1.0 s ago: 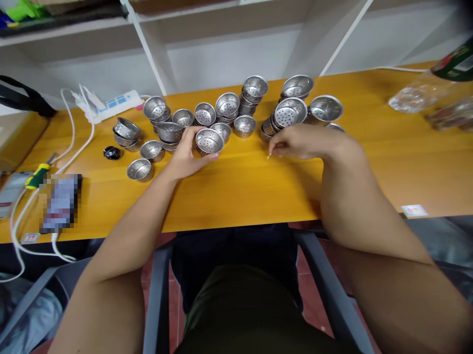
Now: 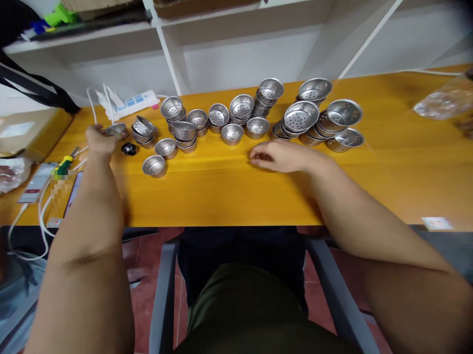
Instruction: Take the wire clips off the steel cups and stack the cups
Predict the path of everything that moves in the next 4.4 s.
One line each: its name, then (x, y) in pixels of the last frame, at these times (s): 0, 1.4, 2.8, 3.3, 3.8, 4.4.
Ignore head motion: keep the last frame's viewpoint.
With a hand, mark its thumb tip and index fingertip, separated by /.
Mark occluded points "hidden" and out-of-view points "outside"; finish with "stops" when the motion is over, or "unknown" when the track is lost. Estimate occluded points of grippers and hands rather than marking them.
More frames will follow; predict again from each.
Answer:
perforated steel cup: (116, 132) (127, 136) stops
perforated steel cup: (154, 166) (237, 152) (113, 131) (115, 127) (123, 129) (123, 129)
left hand: (137, 125)/(106, 125) (242, 170)/(238, 140) (132, 130)/(114, 131) (135, 129)/(111, 124) unknown
right hand: (252, 163)/(251, 165) (237, 146)/(230, 143) (262, 162)/(263, 165) (262, 162)/(262, 164) (262, 163)/(262, 165) (258, 163)/(258, 164)

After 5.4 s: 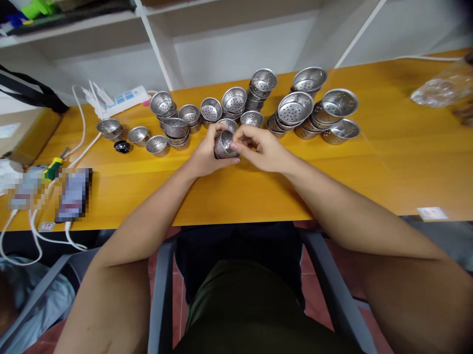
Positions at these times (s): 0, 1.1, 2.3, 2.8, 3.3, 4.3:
perforated steel cup: (225, 144) (219, 131) hidden (101, 117) stops
perforated steel cup: (220, 149) (214, 140) hidden hidden (191, 127) (227, 148)
left hand: (241, 163)/(230, 131) (229, 147)/(217, 114) unknown
right hand: (227, 147)/(232, 148) (251, 109)/(242, 103) (240, 153)/(238, 154) (240, 155)/(238, 154) (239, 151)/(235, 149) (223, 157)/(245, 158)

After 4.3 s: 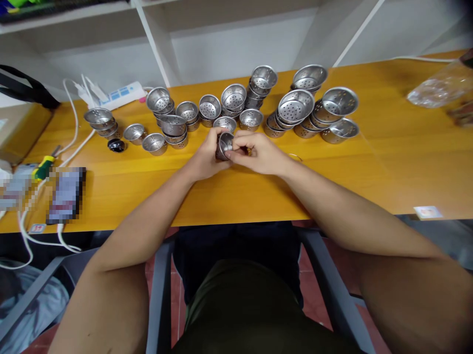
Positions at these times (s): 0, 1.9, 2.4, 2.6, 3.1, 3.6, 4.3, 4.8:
perforated steel cup: (225, 147) (97, 106) stops
perforated steel cup: (135, 134) (135, 134) (135, 134) (135, 134) (126, 107) (228, 137) (230, 144) (209, 127)
left hand: (234, 163)/(227, 134) (122, 112)/(87, 103) (154, 117)/(127, 101) (146, 142)/(127, 125) (148, 132)/(109, 80) (237, 159)/(228, 128) (233, 159)/(229, 139) (216, 146)/(199, 104)
right hand: (221, 156)/(244, 157) (238, 163)/(236, 160) (238, 162)/(235, 160) (237, 162)/(235, 159) (235, 159)/(234, 158) (241, 153)/(231, 154) (235, 141)/(243, 140) (244, 165)/(247, 162)

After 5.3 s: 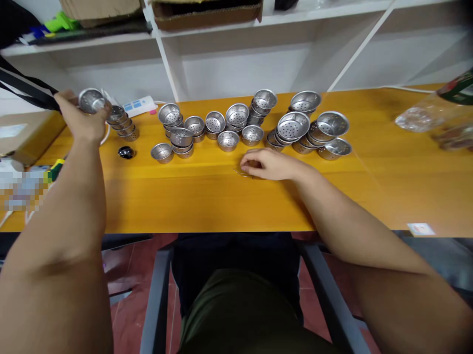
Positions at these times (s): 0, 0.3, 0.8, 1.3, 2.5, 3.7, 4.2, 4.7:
perforated steel cup: (92, 101) (107, 109) stops
perforated steel cup: (163, 152) (163, 152) (163, 152) (163, 152) (231, 154) (233, 155) (128, 90) (151, 130)
left hand: (122, 106)/(77, 94) (123, 116)/(89, 100) (138, 112)/(94, 100) unknown
right hand: (243, 170)/(243, 172) (241, 171)/(242, 172) (241, 171)/(241, 172) (241, 171)/(241, 172) (246, 151)/(241, 143) (245, 154)/(255, 158) (235, 175)/(248, 170) (239, 175)/(243, 168)

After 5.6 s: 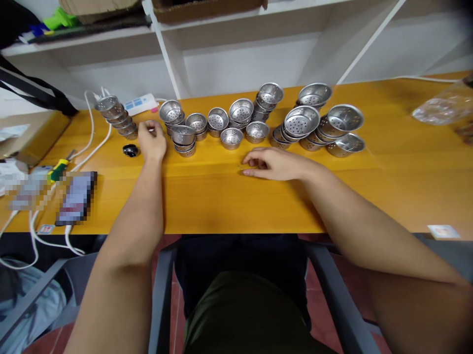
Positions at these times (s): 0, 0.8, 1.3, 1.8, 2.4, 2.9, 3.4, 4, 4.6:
perforated steel cup: (171, 111) (175, 110) (168, 106) (160, 102) (237, 129) (235, 142) (239, 152) (227, 143) (235, 140)
perforated steel cup: hidden (175, 119) (170, 117) (163, 114) (232, 145) (228, 156) (229, 157) (219, 158) (220, 156)
left hand: (160, 123)/(157, 126) (174, 113)/(163, 107) unknown
right hand: (241, 174)/(244, 168) (241, 174)/(243, 168) (242, 172)/(243, 169) (266, 175)/(272, 174) (246, 153)/(244, 120) (235, 162)/(238, 153) (237, 166)/(248, 161) (250, 175)/(260, 168) (242, 159)/(235, 148)

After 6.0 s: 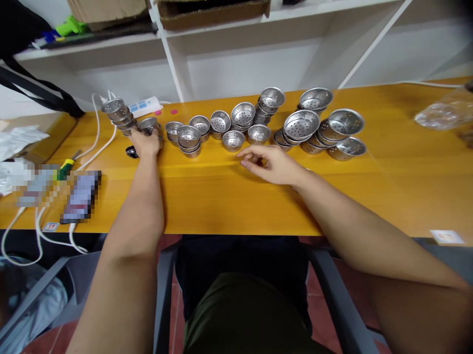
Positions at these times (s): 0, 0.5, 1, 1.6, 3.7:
perforated steel cup: hidden hidden (140, 125) (227, 159) (146, 120)
right hand: (241, 165)/(237, 161) (241, 165)/(237, 161) (242, 164)/(237, 161) (235, 180)/(224, 176) (244, 173)/(242, 175)

